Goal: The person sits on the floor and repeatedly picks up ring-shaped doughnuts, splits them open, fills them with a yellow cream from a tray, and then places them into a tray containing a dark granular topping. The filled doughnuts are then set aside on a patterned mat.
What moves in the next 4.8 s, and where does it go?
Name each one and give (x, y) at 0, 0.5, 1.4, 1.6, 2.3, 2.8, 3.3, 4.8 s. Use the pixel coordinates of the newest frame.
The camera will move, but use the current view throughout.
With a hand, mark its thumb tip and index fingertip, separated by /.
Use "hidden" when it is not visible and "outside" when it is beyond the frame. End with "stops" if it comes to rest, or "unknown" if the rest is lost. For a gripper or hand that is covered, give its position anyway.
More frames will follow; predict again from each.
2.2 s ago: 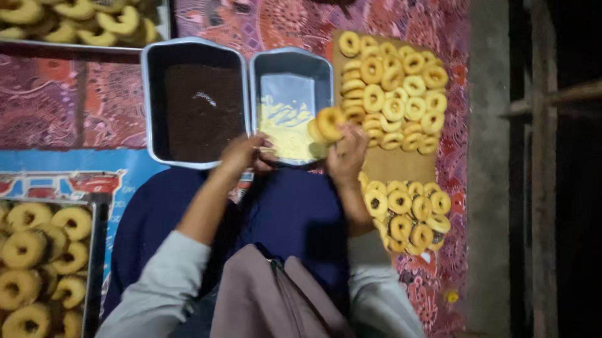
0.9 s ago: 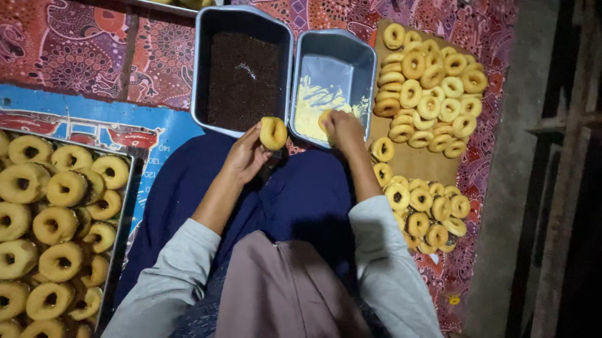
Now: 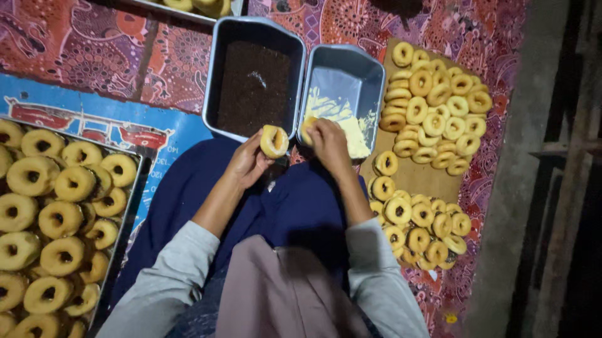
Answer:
ring doughnut: (274, 142) (269, 147) (217, 91) (214, 105) (245, 107) (234, 100) (246, 117) hidden
ring doughnut: (309, 131) (290, 135) (256, 90) (251, 115) (280, 96) (240, 91) (249, 107) hidden
tub of chocolate sprinkles: (254, 81) (254, 81) (254, 81) (254, 81) (254, 81) (254, 81) (254, 81) (262, 91)
left hand: (262, 131)/(273, 128) (260, 135)/(271, 131) (205, 83)/(216, 87) (207, 94)/(214, 106) (240, 104)/(239, 105) (225, 91)/(235, 90) (241, 100)/(254, 101) (234, 104)/(223, 66)
right hand: (308, 131)/(313, 129) (286, 135)/(291, 135) (253, 89)/(261, 92) (250, 111)/(254, 108) (286, 92)/(280, 90) (246, 100)/(248, 94) (261, 105)/(262, 96) (415, 155)/(419, 142)

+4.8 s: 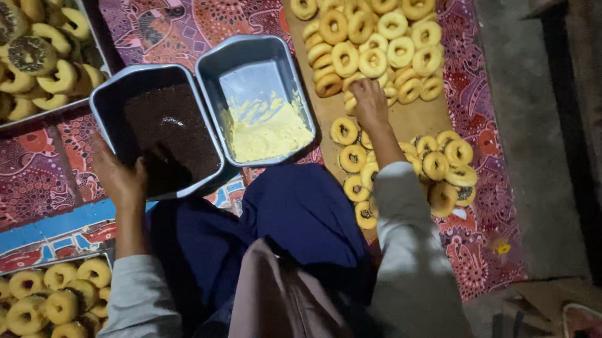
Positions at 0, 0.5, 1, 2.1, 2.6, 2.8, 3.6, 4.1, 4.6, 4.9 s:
ring doughnut: hidden (266, 113) (185, 165) (208, 183) (202, 183) (193, 182) (141, 165) (145, 160) (172, 138) (155, 151)
ring doughnut: hidden (291, 124) (205, 158) (202, 170) (188, 175) (173, 176) (138, 156) (172, 154) (181, 128) (138, 141)
left hand: (137, 159)/(95, 134) (218, 159)/(190, 123) (172, 168)/(160, 158) (189, 171)/(201, 162) (183, 170)/(196, 163) (175, 172)/(186, 166) (126, 164)/(138, 159) (145, 157)/(145, 162) (173, 142)/(173, 140) (145, 154)/(150, 151)
right hand: (357, 102)/(352, 88) (288, 113)/(282, 103) (199, 150)/(196, 143) (218, 168)/(224, 160) (203, 179)/(207, 168) (186, 181)/(189, 170) (154, 157)/(158, 151) (175, 153)/(180, 149) (190, 129)/(192, 131) (157, 151)/(160, 144)

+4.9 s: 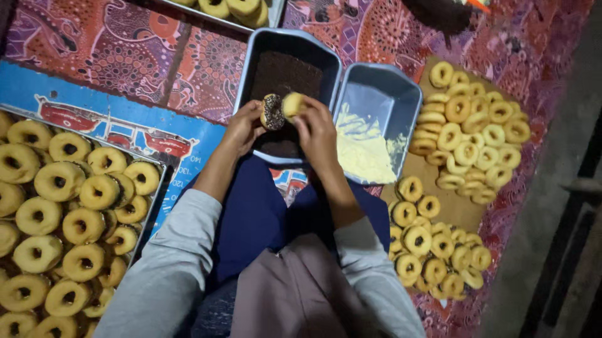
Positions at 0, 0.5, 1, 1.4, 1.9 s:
ring doughnut: (271, 112) (282, 133) (442, 193) hidden hidden
ring doughnut: (293, 105) (288, 124) (449, 185) (442, 205) (456, 207)
left hand: (261, 109)/(267, 109) (271, 122)/(281, 119) (284, 137)/(283, 98) (266, 147)/(259, 116) (257, 136)/(254, 130)
right hand: (295, 121)/(299, 117) (297, 128)/(303, 111) (452, 192)/(453, 184) (451, 207)/(450, 202) (468, 186)/(467, 187)

